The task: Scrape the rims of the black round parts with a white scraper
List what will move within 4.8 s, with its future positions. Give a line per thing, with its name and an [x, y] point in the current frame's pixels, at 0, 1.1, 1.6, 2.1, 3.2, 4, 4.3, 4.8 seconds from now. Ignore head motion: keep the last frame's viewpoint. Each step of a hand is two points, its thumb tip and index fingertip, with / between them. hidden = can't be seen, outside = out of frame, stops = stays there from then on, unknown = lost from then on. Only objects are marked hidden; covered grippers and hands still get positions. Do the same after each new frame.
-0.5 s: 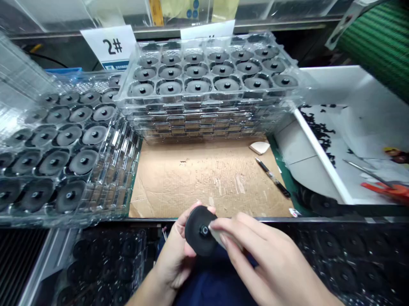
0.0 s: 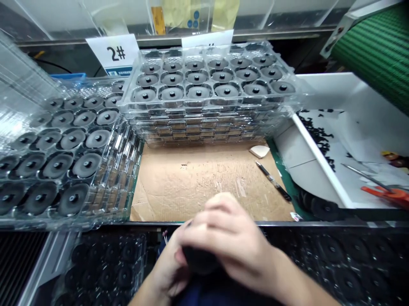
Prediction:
black round part: [201, 255] hidden hidden [192, 231] [196, 232] [192, 218] [197, 220] [190, 216]
white triangular scraper: hidden [191, 259] [198, 222] [203, 200] [215, 243] [226, 227] [195, 242] [223, 210]
right hand: [207, 241]/[184, 244] [221, 258]/[196, 251] [203, 243]/[187, 241] [208, 205]/[194, 201] [223, 242]/[204, 236] [229, 224]/[221, 216] [222, 242]/[206, 231] [224, 209]/[214, 206]

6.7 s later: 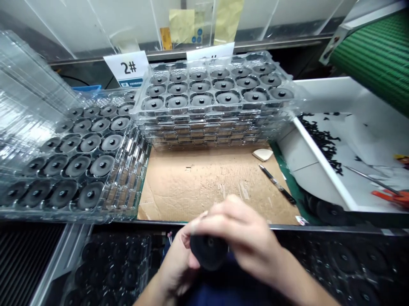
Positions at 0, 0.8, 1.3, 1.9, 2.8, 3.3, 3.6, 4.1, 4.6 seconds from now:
black round part: [209, 248] [212, 249] [214, 250] [204, 225] [208, 231] [196, 225] [200, 230] [205, 255] [199, 227]
white triangular scraper: [193, 229] [199, 246] [200, 221] [224, 210] [218, 248] [230, 212] [230, 217] [196, 226] [233, 279]
right hand: [216, 232]/[198, 235] [226, 250]/[202, 251] [219, 224]/[199, 226] [227, 211]/[219, 204] [236, 243]/[214, 240] [232, 210]/[220, 204] [234, 218]/[224, 210] [217, 228]/[196, 221] [232, 273]/[219, 265]

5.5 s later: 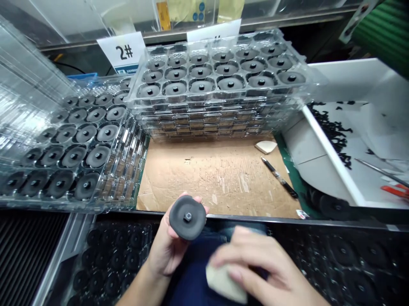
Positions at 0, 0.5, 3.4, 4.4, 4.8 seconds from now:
black round part: [187, 218] [185, 218] [196, 220] [191, 219] [185, 206]
white triangular scraper: [225, 281] [221, 242] hidden [177, 217] [210, 210]
left hand: [178, 229]/[186, 195] [170, 228]/[183, 196] [178, 231]/[197, 198] [189, 225]/[201, 202] [175, 216]/[182, 189]
right hand: [224, 250]/[210, 247] [221, 234]/[211, 228] [219, 205]/[211, 199] [199, 222]/[178, 229] [211, 204]/[204, 201]

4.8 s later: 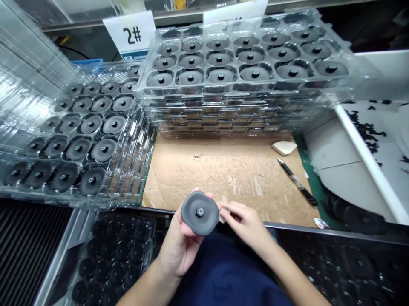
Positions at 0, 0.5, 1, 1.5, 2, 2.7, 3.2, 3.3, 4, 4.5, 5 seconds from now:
black round part: [200, 212] [207, 219] [218, 214] [222, 178] [216, 171] [217, 213] [217, 260] [214, 256] [219, 244] [223, 236] [230, 218]
white triangular scraper: [222, 213] [204, 209] [264, 213] [250, 200] [224, 185] [214, 227] [241, 196] [238, 202] [230, 236] [257, 209] [218, 231]
left hand: [191, 224]/[196, 192] [207, 221]/[205, 189] [209, 234]/[215, 190] [215, 188]/[222, 163] [218, 183]/[219, 158] unknown
right hand: [224, 208]/[216, 204] [216, 218]/[200, 203] [264, 207]/[253, 199] [250, 193]/[243, 187] [230, 185]/[211, 175] [247, 257]/[214, 238] [246, 206]/[229, 195] [241, 203]/[229, 193] [246, 248]/[216, 242] [255, 209]/[245, 200] [244, 246]/[226, 233]

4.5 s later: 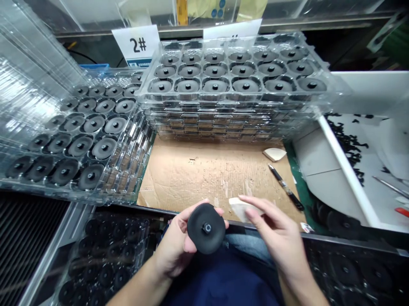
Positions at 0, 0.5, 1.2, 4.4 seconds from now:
black round part: [206, 229] [214, 214] [199, 213] [128, 261]
white triangular scraper: [242, 209] [200, 223] [230, 195] hidden
left hand: [194, 251]/[209, 203] [206, 239]/[210, 198] [199, 238]/[194, 188] [125, 260]/[128, 249]
right hand: [241, 209]/[233, 200] [223, 237]/[208, 223] [240, 205]/[234, 195] [180, 221]/[186, 222]

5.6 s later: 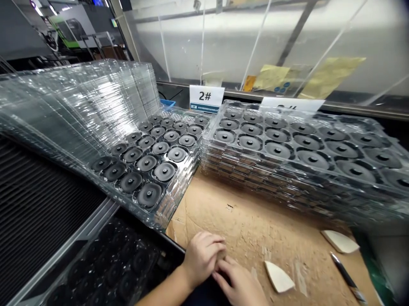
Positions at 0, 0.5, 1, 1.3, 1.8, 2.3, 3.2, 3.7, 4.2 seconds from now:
black round part: [148, 195] [148, 195] [148, 195] [148, 195] [148, 195] [150, 194] [222, 277] [231, 293] [230, 287]
left hand: [219, 248]/[229, 250] [220, 249]/[228, 249] [221, 249]/[228, 249] [221, 250]/[228, 250] [160, 225]/[170, 215] [148, 191]/[150, 190] [219, 283]/[222, 268] [234, 289]/[230, 269] [232, 283]/[228, 263]
right hand: [217, 272]/[212, 277] [218, 272]/[212, 276] [218, 272]/[211, 275] [217, 272]/[211, 274] [216, 271]/[212, 280] [216, 271]/[212, 280] [247, 276]/[228, 272] [243, 294]/[232, 297] outside/[226, 271]

